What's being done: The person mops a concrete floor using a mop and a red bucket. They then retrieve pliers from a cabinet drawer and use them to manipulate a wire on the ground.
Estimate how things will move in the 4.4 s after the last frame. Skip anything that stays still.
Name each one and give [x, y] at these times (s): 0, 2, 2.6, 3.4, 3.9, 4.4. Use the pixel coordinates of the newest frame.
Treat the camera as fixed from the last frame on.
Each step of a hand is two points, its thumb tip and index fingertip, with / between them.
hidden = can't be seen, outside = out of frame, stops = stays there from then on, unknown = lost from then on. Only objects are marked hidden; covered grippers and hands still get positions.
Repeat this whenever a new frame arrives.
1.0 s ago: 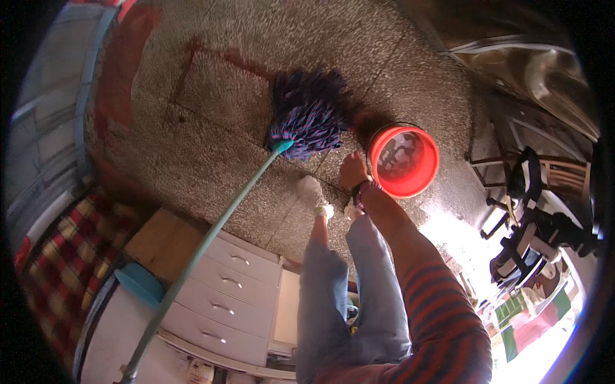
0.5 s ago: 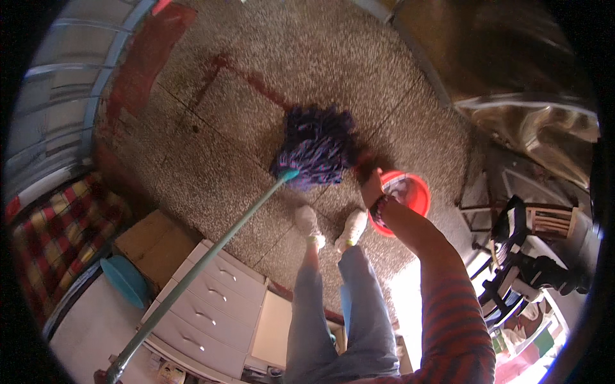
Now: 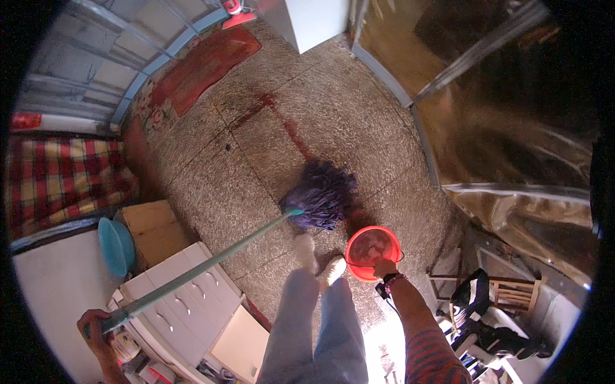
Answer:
purple string mop with teal handle: [291, 213] [212, 182] [290, 246] [413, 345] [407, 376] [335, 330]
red plastic bucket: [373, 253] [342, 90] stops
left hand: [93, 314]/[93, 313] [166, 375]/[166, 360] outside [387, 376]/[384, 375] outside outside
right hand: [378, 273]/[378, 270] [314, 186]/[319, 188] [269, 271]/[272, 277] [376, 313]/[373, 316] [408, 356]/[405, 356] [333, 300]/[331, 302]

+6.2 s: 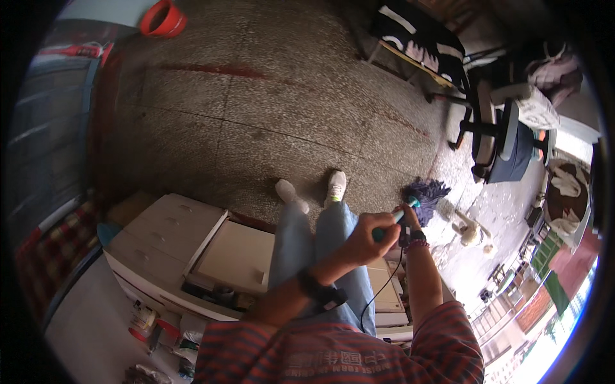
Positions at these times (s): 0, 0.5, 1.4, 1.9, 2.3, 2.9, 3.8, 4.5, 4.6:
purple string mop with teal handle: [411, 204] [292, 137] [395, 207] [412, 251] [413, 247] [424, 260] [404, 247] hidden hidden
left hand: [398, 230]/[394, 235] [127, 296]/[136, 298] [298, 247]/[302, 259] [439, 297]/[436, 300] [444, 350]/[450, 340] [406, 317]/[410, 308] [358, 289]/[353, 280] [235, 252]/[234, 250] [230, 249]/[229, 248]
right hand: [402, 203]/[401, 207] [207, 208]/[212, 204] [351, 215]/[347, 223] [413, 256]/[409, 261] [422, 271]/[418, 274] [448, 331]/[450, 330] [432, 291]/[426, 293] [452, 156]/[451, 174] [439, 135]/[440, 155]

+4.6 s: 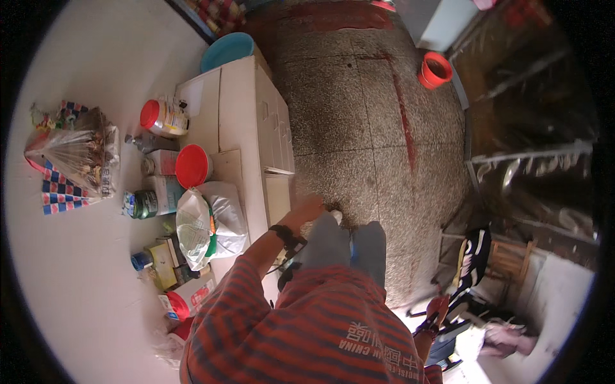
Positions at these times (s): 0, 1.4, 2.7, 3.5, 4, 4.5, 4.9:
white cabinet drawer: [274, 121] [278, 122] [295, 124] stops
left hand: [323, 208]/[319, 205] [296, 124]/[281, 127] [324, 112]/[305, 117] stops
right hand: [450, 293]/[445, 299] [338, 83]/[343, 86] [287, 131]/[283, 134] [284, 116]/[273, 118] [294, 124]/[282, 131] [276, 113]/[269, 120] [279, 129]/[270, 129]

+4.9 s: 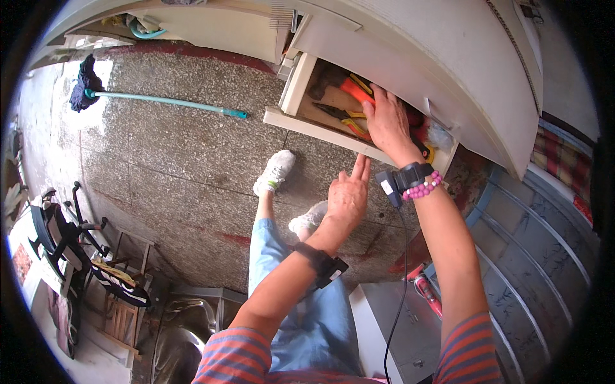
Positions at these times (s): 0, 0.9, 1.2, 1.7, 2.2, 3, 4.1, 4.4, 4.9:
white cabinet drawer: [359, 132] [348, 139] [323, 123] [310, 26] stops
yellow and black screwdriver: [360, 84] [427, 204] [399, 252] [365, 248] [363, 220] stops
hammer with orange and black handle: [359, 94] [373, 113] [373, 113] hidden hidden hidden hidden hidden hidden
left hand: [354, 193]/[363, 159] [344, 192]/[354, 158] [338, 172]/[353, 144] [354, 258]/[370, 245] [362, 269]/[366, 258] [371, 265]/[376, 254] [372, 264]/[376, 256] [371, 262]/[377, 253] [367, 260]/[375, 250]
right hand: [367, 101]/[375, 84] [414, 207]/[422, 194] [395, 270]/[400, 251] [365, 249]/[369, 245] [362, 221]/[369, 218] stops

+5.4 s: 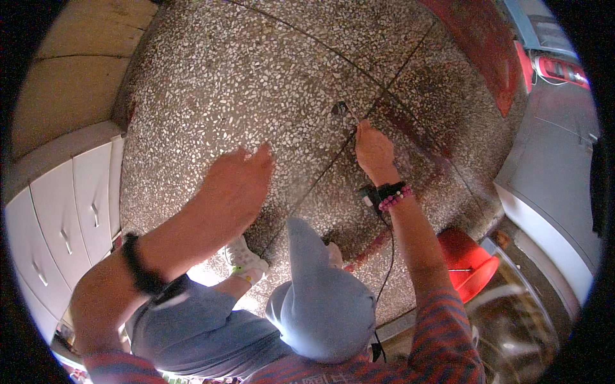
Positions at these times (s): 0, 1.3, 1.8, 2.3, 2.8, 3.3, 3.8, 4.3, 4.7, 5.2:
yellow and black screwdriver: [357, 123] [349, 119] [348, 135] [343, 127] [340, 113] [343, 129] [344, 128] [341, 118] [342, 135] [284, 162]
left hand: [254, 190]/[266, 161] [352, 144]/[361, 124] [346, 160]/[358, 139] [342, 155]/[350, 124] [341, 150]/[350, 118] [343, 155]/[352, 124] [345, 150]/[350, 123] [341, 147]/[350, 120] [334, 154]/[338, 131] [62, 227]/[53, 207]
right hand: [360, 131]/[366, 127] [354, 146]/[356, 141] [345, 158]/[352, 145] [346, 147]/[351, 138] [342, 144]/[347, 137] [340, 147]/[346, 144] [343, 140]/[346, 140] [337, 143]/[343, 137] [344, 151]/[346, 145] [329, 140]/[327, 142]

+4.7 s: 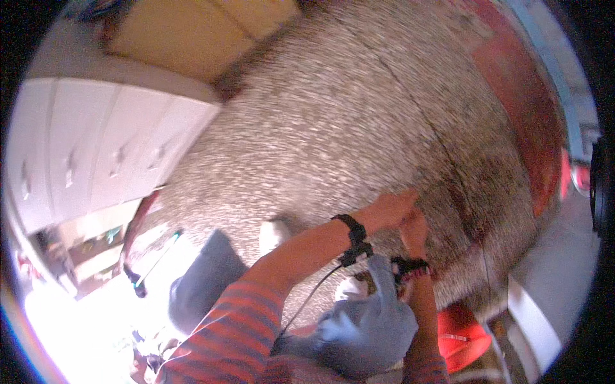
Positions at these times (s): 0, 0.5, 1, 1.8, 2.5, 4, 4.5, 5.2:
white cabinet drawer: [70, 170] [70, 170] [72, 162] [65, 214] [85, 206] [110, 206] [113, 205] [106, 205]
yellow and black screwdriver: [415, 195] [396, 195] [257, 196] [29, 134] [63, 163] stops
small clear plastic bag: hidden hidden hidden [40, 156] hidden hidden hidden [77, 120]
left hand: [406, 207]/[416, 190] [139, 141]/[139, 118] [99, 174]/[81, 161] [115, 224]/[91, 210] [122, 227]/[99, 208] [126, 234]/[109, 212] [135, 242]/[113, 216] [131, 242]/[109, 216]
right hand: [409, 209]/[412, 204] [407, 194]/[403, 196] [247, 146]/[263, 206] [28, 148]/[32, 135] [64, 171]/[61, 162] [57, 154]/[55, 153] [68, 125]/[73, 122] [73, 127]/[73, 122]

